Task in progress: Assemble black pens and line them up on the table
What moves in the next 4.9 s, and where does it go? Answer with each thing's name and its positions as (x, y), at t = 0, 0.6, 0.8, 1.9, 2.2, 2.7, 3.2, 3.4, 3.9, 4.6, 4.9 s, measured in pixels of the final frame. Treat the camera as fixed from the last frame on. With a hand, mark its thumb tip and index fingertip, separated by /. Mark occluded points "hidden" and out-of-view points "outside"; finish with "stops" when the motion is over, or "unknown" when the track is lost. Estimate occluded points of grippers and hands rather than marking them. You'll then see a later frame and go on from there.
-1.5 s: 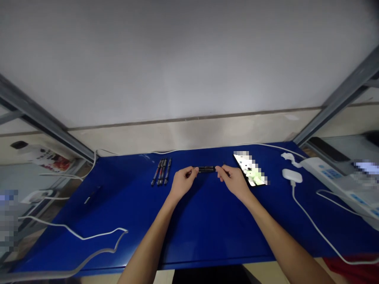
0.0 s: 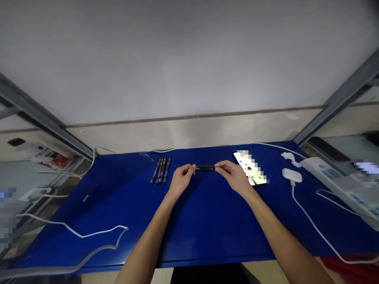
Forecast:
black pen with grey grip: (202, 169) (202, 170) (202, 170) (201, 170) (200, 170) (201, 177) (201, 177) (202, 177) (205, 178) (205, 178) (201, 172)
left hand: (195, 165)/(193, 176) (198, 168)/(194, 178) (197, 168)/(195, 177) (200, 171)/(198, 174) (201, 171)/(198, 174) (209, 181)/(205, 174) (208, 179)/(207, 177) (207, 177)/(205, 180) (209, 181)/(208, 178) (210, 181)/(211, 176) (204, 175)/(203, 173)
right hand: (217, 168)/(215, 166) (218, 166)/(216, 171) (215, 170)/(213, 170) (222, 163)/(220, 161) (220, 166)/(218, 163) (212, 174)/(209, 173) (211, 172)/(214, 179) (210, 173)/(211, 177) (211, 173)/(216, 182) (211, 172)/(218, 183) (218, 167)/(219, 159)

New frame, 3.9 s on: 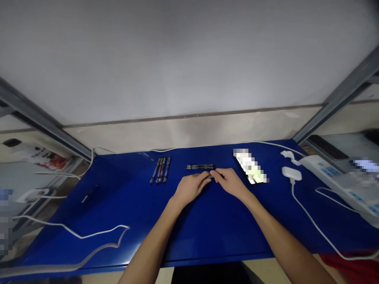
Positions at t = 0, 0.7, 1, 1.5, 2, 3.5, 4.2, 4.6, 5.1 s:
black pen with grey grip: (205, 177) (205, 177) (201, 172) (199, 170) (199, 170) (197, 172) (202, 167) (197, 165) (197, 166)
left hand: (210, 180)/(208, 177) (211, 180)/(211, 175) (204, 175)/(203, 172) (202, 173)/(201, 169) (203, 173)/(202, 170) (198, 165)/(197, 167) (200, 166)/(203, 168) (190, 159)/(193, 169) (185, 158)/(186, 169)
right hand: (211, 172)/(216, 181) (211, 171)/(218, 182) (218, 166)/(218, 158) (225, 163)/(231, 152) (225, 163)/(232, 152) (217, 170)/(220, 159) (218, 164)/(212, 163) (213, 169)/(219, 155) (223, 165)/(232, 154)

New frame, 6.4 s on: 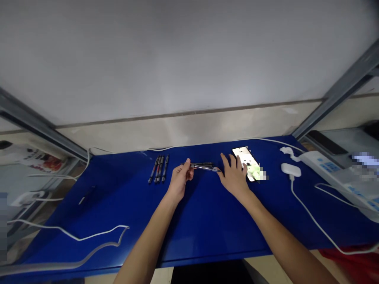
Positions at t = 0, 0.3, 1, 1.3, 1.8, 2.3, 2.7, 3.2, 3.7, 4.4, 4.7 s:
black pen with grey grip: (200, 167) (200, 167) (200, 167) (206, 175) (216, 173) (218, 177) (229, 169) stops
left hand: (189, 159)/(194, 170) (189, 160)/(192, 172) (190, 160)/(192, 172) (196, 163)/(199, 176) (212, 175)/(214, 191) (215, 177)/(219, 195) (199, 164)/(210, 177) (199, 165)/(213, 180) stops
right hand: (217, 166)/(222, 153) (226, 162)/(232, 151) (214, 167)/(213, 155) (206, 178)/(200, 162) (224, 157)/(209, 160) (234, 153)/(228, 169) (244, 151)/(242, 167) (244, 154)/(242, 168) stops

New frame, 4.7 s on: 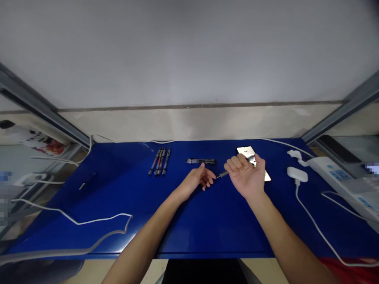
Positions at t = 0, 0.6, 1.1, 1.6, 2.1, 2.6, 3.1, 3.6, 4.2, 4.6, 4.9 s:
black pen with grey grip: (235, 168) (236, 168) (250, 162) (248, 163) (249, 162) (247, 164) (245, 164) (230, 169) (195, 158) (193, 155) (174, 157)
left hand: (204, 162)/(215, 178) (205, 162)/(215, 179) (204, 162)/(215, 179) (204, 162)/(215, 179) (204, 162)/(215, 178) (204, 163)/(215, 178) (205, 162)/(215, 178) (220, 181)/(218, 183) (188, 153)/(190, 156) (195, 158)/(194, 159) (175, 157)/(173, 160)
right hand: (254, 155)/(249, 167) (256, 153)/(251, 167) (276, 150)/(267, 164) (272, 151)/(264, 164) (274, 149)/(266, 164) (269, 150)/(262, 164) (270, 149)/(261, 166) (246, 152)/(236, 169) (213, 166)/(209, 167) (203, 175)/(203, 181) (209, 170)/(210, 178)

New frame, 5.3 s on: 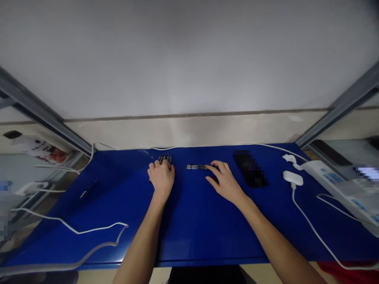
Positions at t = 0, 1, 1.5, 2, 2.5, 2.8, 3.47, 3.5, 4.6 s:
black pen: (200, 167) (204, 172) (205, 172) (206, 172) (204, 173) (204, 172) (201, 167) stops
left hand: (171, 165)/(168, 168) (205, 178)/(205, 176) (205, 176)/(205, 175) (204, 174)/(205, 173) (206, 177)/(207, 175) (205, 174)/(206, 174) (197, 168)/(193, 176) (196, 167)/(192, 177) (200, 169)/(196, 176)
right hand: (209, 177)/(205, 168) (210, 178)/(205, 180) (211, 174)/(210, 179) (210, 176)/(211, 164) (213, 172)/(208, 164) (212, 173)/(209, 173) (226, 161)/(222, 162) (227, 160)/(223, 161) (215, 169)/(213, 172)

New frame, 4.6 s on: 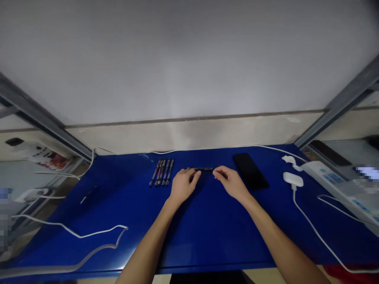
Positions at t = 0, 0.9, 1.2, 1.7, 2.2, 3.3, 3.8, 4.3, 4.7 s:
right hand: (214, 172)/(213, 175) (216, 171)/(215, 173) (215, 171)/(216, 177) (214, 172)/(214, 173) (215, 171)/(215, 178) (214, 172)/(215, 175) (215, 171)/(215, 178) (217, 170)/(218, 170) (220, 167)/(220, 166)

